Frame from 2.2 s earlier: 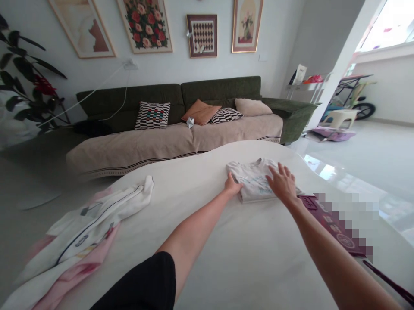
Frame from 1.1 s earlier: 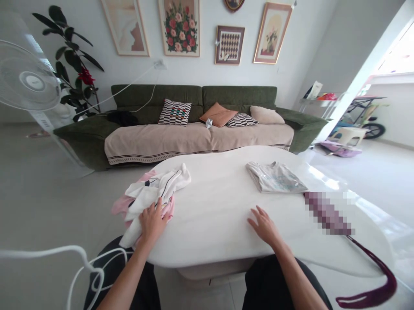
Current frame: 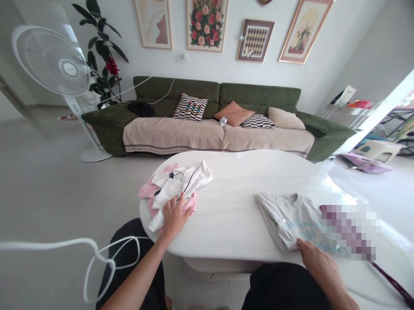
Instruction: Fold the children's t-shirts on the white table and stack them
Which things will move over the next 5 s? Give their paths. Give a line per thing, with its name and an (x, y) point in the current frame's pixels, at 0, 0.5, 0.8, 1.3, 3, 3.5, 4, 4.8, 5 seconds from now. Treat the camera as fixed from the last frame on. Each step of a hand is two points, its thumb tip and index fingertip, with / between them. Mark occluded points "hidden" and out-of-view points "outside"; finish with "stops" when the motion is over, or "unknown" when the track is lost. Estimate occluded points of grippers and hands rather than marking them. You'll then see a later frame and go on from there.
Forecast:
white number 7 jersey with navy trim: (181, 187) (196, 183) (216, 260) (236, 246) outside outside (224, 294) (226, 204) (224, 204)
left hand: (190, 206)/(183, 193) (200, 189)/(205, 185) (201, 220)/(204, 212) (193, 181)/(198, 182) (183, 281)/(175, 270) (152, 259)/(167, 245) (158, 224)/(161, 224) (200, 219)/(202, 216) (184, 220)/(185, 221)
right hand: (306, 249)/(297, 250) (237, 226)/(239, 200) (228, 239)/(227, 233) (269, 230)/(264, 211) unknown

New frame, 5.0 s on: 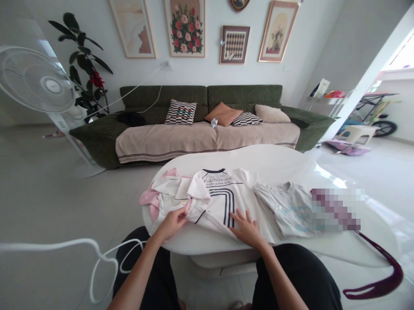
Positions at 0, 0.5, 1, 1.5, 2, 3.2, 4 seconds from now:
white number 7 jersey with navy trim: (223, 200) (223, 205) (221, 206) (219, 202) (221, 206) (220, 207) (223, 208)
left hand: (187, 220)/(188, 221) (220, 225)/(221, 212) (209, 228)/(211, 213) (208, 223)/(209, 207) (210, 219)/(210, 208) (175, 171)/(172, 169) (204, 161)/(202, 157)
right hand: (231, 226)/(231, 213) (258, 219)/(254, 212) (251, 220)/(247, 215) (229, 220)/(230, 208) (233, 223)/(233, 210) (178, 236)/(184, 226) (205, 224)/(204, 228)

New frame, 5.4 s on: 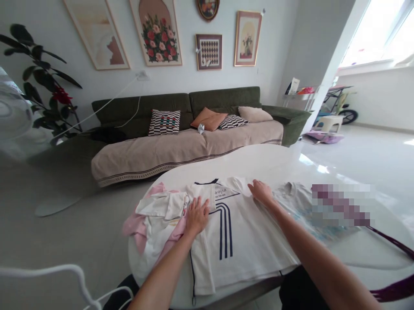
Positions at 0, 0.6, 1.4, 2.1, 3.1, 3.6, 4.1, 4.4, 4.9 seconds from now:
white number 7 jersey with navy trim: (230, 232) (232, 230) (218, 234) (218, 231) (218, 232) (219, 226) (217, 229) (216, 231) (218, 226)
left hand: (208, 209)/(208, 200) (207, 209)/(208, 200) (207, 210)/(208, 202) (209, 188)/(206, 188) (214, 200)/(209, 190) (213, 198)/(211, 188) (216, 200)/(213, 191) (216, 201)/(213, 192) (223, 261)/(217, 237)
right hand: (249, 187)/(249, 187) (251, 183)/(251, 182) (227, 213)/(229, 216) (247, 252)/(242, 245) (235, 206)/(233, 210) (218, 179)/(219, 180) (223, 219)/(223, 204) (244, 257)/(237, 237) (246, 272)/(241, 245)

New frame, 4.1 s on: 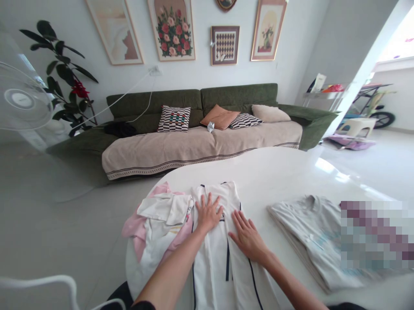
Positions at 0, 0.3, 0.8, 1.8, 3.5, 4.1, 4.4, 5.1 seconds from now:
white number 7 jersey with navy trim: (223, 241) (221, 244) (224, 241) (223, 247) (239, 264) (236, 255) stops
left hand: (223, 208)/(220, 197) (223, 208)/(220, 198) (229, 287)/(222, 254) outside/(211, 283) (212, 232)/(213, 225) (209, 220)/(206, 212) (202, 239)/(199, 230) (195, 280)/(194, 265)
right hand: (230, 231)/(231, 213) (253, 282)/(246, 256) (256, 303)/(250, 267) outside/(249, 280) (260, 232)/(254, 227) (248, 230)/(244, 216) (237, 246)/(235, 227) (237, 246)/(235, 227)

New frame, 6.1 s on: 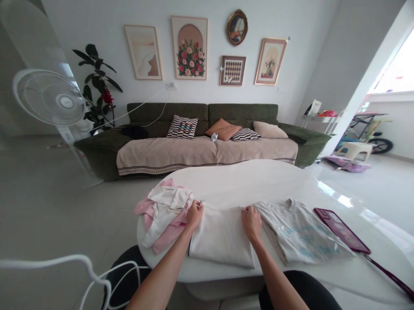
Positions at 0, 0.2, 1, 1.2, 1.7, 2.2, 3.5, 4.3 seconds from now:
white number 7 jersey with navy trim: (222, 234) (221, 231) (220, 233) (220, 234) (223, 259) (223, 266) (226, 226) (226, 237)
left hand: (200, 206)/(199, 206) (196, 208)/(194, 204) (213, 221)/(209, 209) (213, 221)/(209, 210) (207, 233)/(210, 225) (199, 227)/(203, 226) (241, 270)/(253, 263) (225, 247)/(217, 227)
right hand: (245, 211)/(246, 210) (242, 208)/(242, 209) (227, 217)/(230, 207) (227, 217)/(230, 208) (235, 235)/(234, 223) (249, 232)/(243, 226) (254, 234)/(248, 225) (235, 235)/(235, 221)

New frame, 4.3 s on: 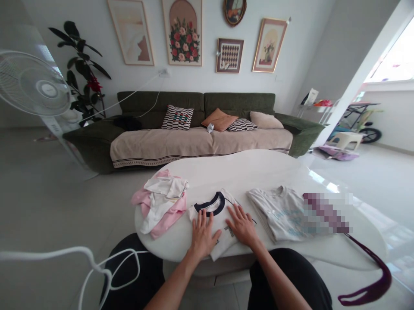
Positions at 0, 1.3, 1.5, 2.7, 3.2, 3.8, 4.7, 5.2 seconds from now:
white number 7 jersey with navy trim: (220, 221) (228, 220) (268, 201) (286, 213) stops
plain off-white t-shirt: (162, 195) (162, 195) (162, 195) (162, 195) (164, 190) (227, 211) (201, 277) hidden
right hand: (229, 219)/(229, 207) (249, 213)/(248, 210) (292, 195)/(291, 191) (268, 213)/(271, 205) (272, 219)/(273, 214) (275, 218)/(274, 215) (208, 287)/(200, 275) unknown

